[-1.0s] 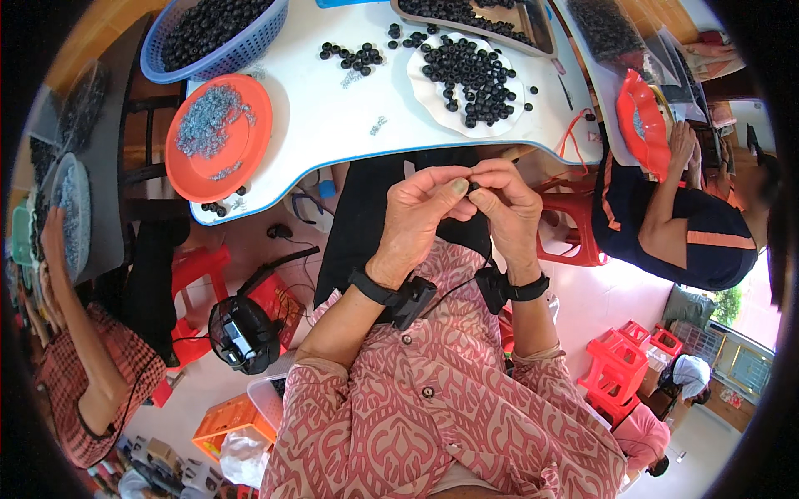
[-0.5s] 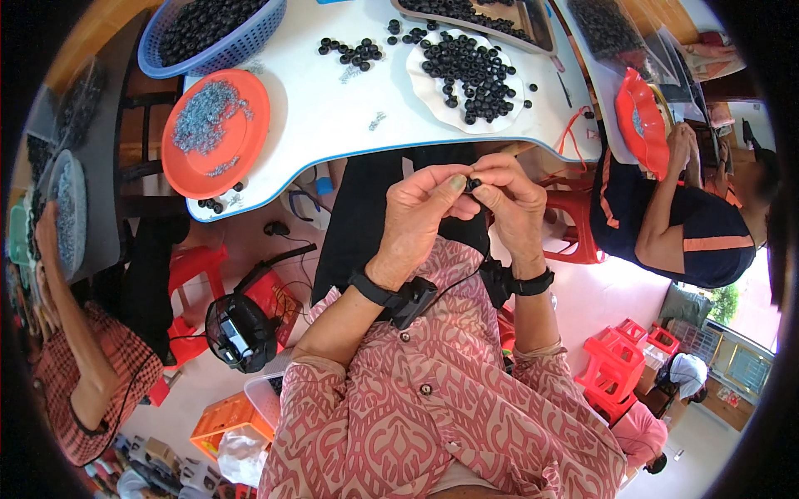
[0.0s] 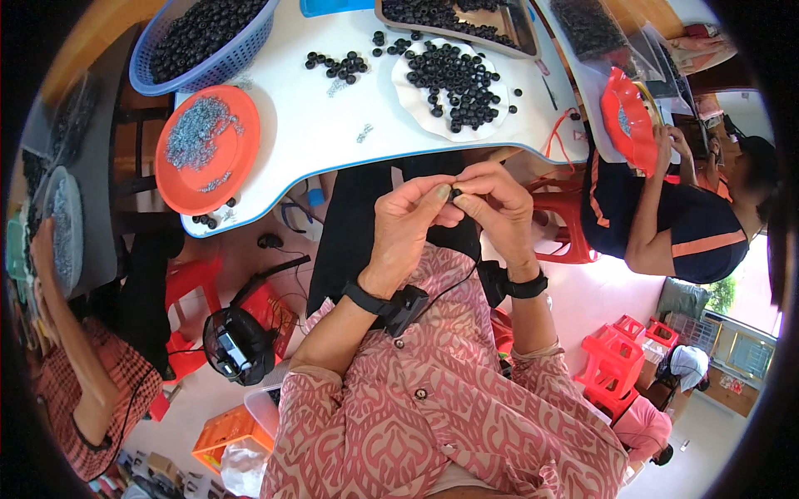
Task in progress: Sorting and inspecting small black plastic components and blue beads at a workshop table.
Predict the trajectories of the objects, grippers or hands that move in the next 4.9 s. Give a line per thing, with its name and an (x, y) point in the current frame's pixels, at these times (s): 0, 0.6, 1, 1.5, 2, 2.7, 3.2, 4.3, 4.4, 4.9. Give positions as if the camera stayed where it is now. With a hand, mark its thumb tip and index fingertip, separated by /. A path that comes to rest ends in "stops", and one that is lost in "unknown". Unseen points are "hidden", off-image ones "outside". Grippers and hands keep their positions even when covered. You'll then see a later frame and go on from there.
small black plastic ring component: (454, 193) (444, 187) (437, 188) (425, 184) (442, 184) (454, 195) (448, 192) (453, 191) stops
left hand: (442, 188)/(451, 179) (430, 181)/(446, 171) (421, 183)/(444, 173) (414, 179)/(430, 172) (440, 197)/(436, 175) (457, 206)/(453, 178) (451, 200)/(450, 181) stops
right hand: (461, 199)/(463, 187) (457, 199)/(457, 180) (471, 194)/(468, 182) (468, 188)/(463, 180) (456, 195)/(455, 180) (468, 193)/(461, 192) (459, 189)/(458, 193) (465, 181)/(458, 184) (464, 179)/(458, 185) (478, 177)/(462, 180)

